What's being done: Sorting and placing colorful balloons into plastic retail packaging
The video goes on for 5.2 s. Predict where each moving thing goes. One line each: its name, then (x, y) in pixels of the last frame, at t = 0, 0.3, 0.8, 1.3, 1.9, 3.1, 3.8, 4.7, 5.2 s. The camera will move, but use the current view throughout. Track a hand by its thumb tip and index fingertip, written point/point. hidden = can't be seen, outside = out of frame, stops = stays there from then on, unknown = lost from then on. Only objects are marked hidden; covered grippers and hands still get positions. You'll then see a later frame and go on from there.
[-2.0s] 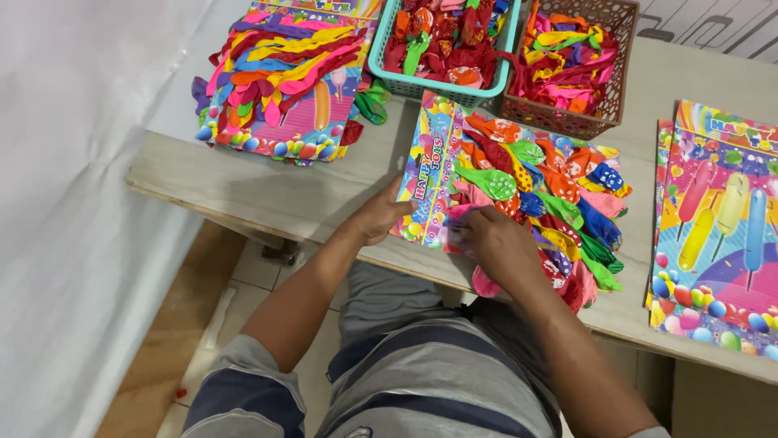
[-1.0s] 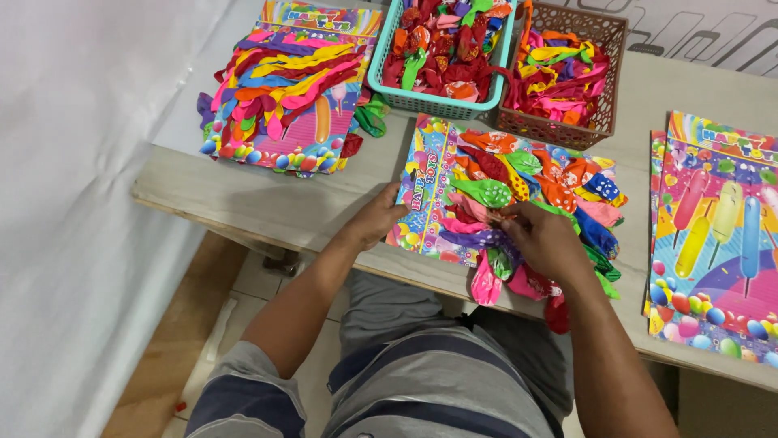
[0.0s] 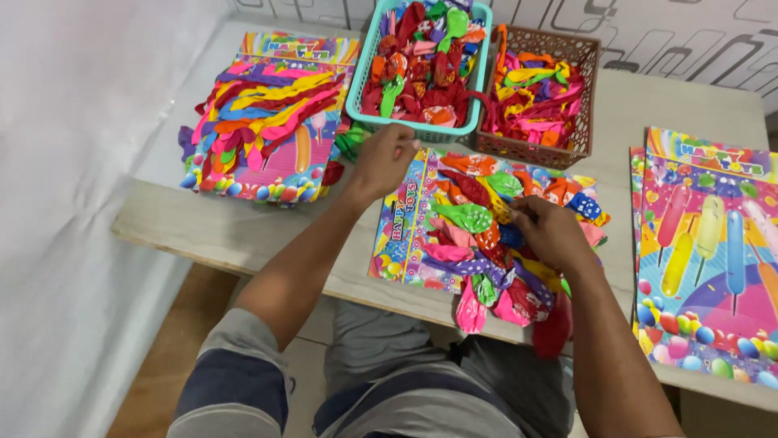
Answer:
dark green balloon: hidden hidden hidden hidden (418, 95) (452, 230) (450, 242) (476, 255) (438, 275)
thin metal insertion tool: (515, 208) (513, 209) (507, 209) (507, 209) (511, 211) (469, 233) hidden (505, 255) hidden
left hand: (420, 145)/(414, 137) (460, 87)/(459, 77) (441, 111)/(448, 99) (448, 90)/(444, 91) (409, 80)/(407, 92) (417, 233)/(420, 225) (435, 240)/(435, 229) (386, 202)/(371, 202) (399, 255)/(403, 226)
right hand: (514, 216)/(513, 207) (508, 211)/(506, 208) (506, 218)/(503, 214) (505, 217)/(502, 214) (505, 221)/(502, 217) (478, 240)/(470, 237) (461, 255)/(456, 240) (488, 255)/(486, 250) (451, 281)/(449, 276)

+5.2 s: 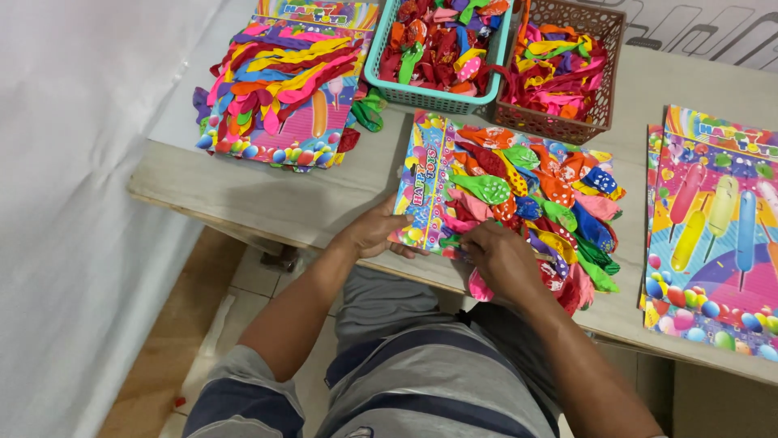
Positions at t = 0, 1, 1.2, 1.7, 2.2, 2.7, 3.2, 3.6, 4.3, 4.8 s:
Happy Toys display card with polka-dot balloons: (502, 201) (502, 199) (503, 198) (502, 198) (500, 199) (503, 202) (504, 191) (495, 167) (484, 171) (478, 171)
dark green balloon: (452, 242) (457, 239) (459, 239) (463, 240) (460, 241) (469, 245) (452, 229) (416, 211) (430, 131) (434, 135)
thin metal insertion tool: hidden hidden hidden (482, 234) (491, 227) (523, 186) (593, 133) (633, 122) (574, 162) (558, 176)
left hand: (415, 221)/(418, 193) (411, 216)/(421, 190) (414, 217)/(424, 188) (411, 219)/(422, 191) (414, 209)/(416, 186) (421, 201)/(422, 168) (425, 147)/(447, 130) (349, 107)/(381, 86) (413, 148)/(416, 145) (410, 186)/(416, 142)
right hand: (465, 248)/(463, 244) (470, 251)/(466, 241) (479, 250)/(472, 242) (484, 244)/(484, 228) (479, 239)/(479, 220) (510, 199)/(512, 179) (572, 135)/(575, 130) (587, 127)/(591, 140) (566, 164)/(561, 153) (541, 184)/(542, 144)

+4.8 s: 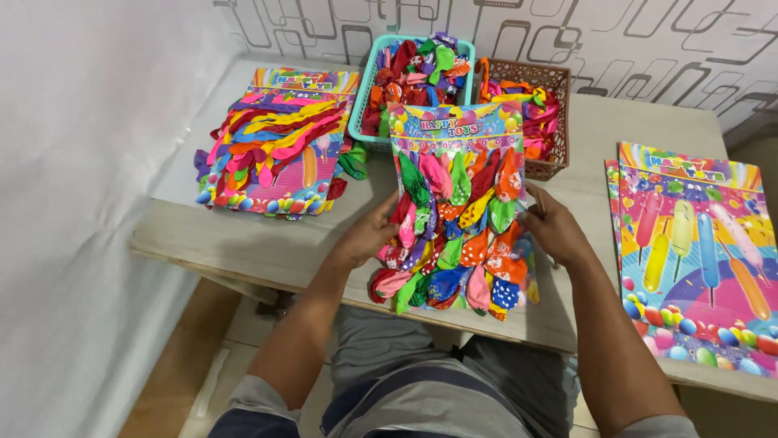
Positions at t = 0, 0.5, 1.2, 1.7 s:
Happy Toys display card with polka-dot balloons: (457, 209) (447, 203) (443, 205) (441, 199)
dark green balloon: (413, 180) (410, 165) (406, 166) (408, 158)
thin metal insertion tool: (528, 209) (508, 205) stops
left hand: (395, 226)/(399, 187) (402, 203)/(395, 169) (377, 218)/(390, 199) (372, 221)/(380, 190)
right hand: (514, 217)/(511, 183) (487, 219)/(487, 187) (484, 217)/(478, 191) (489, 213)/(489, 201)

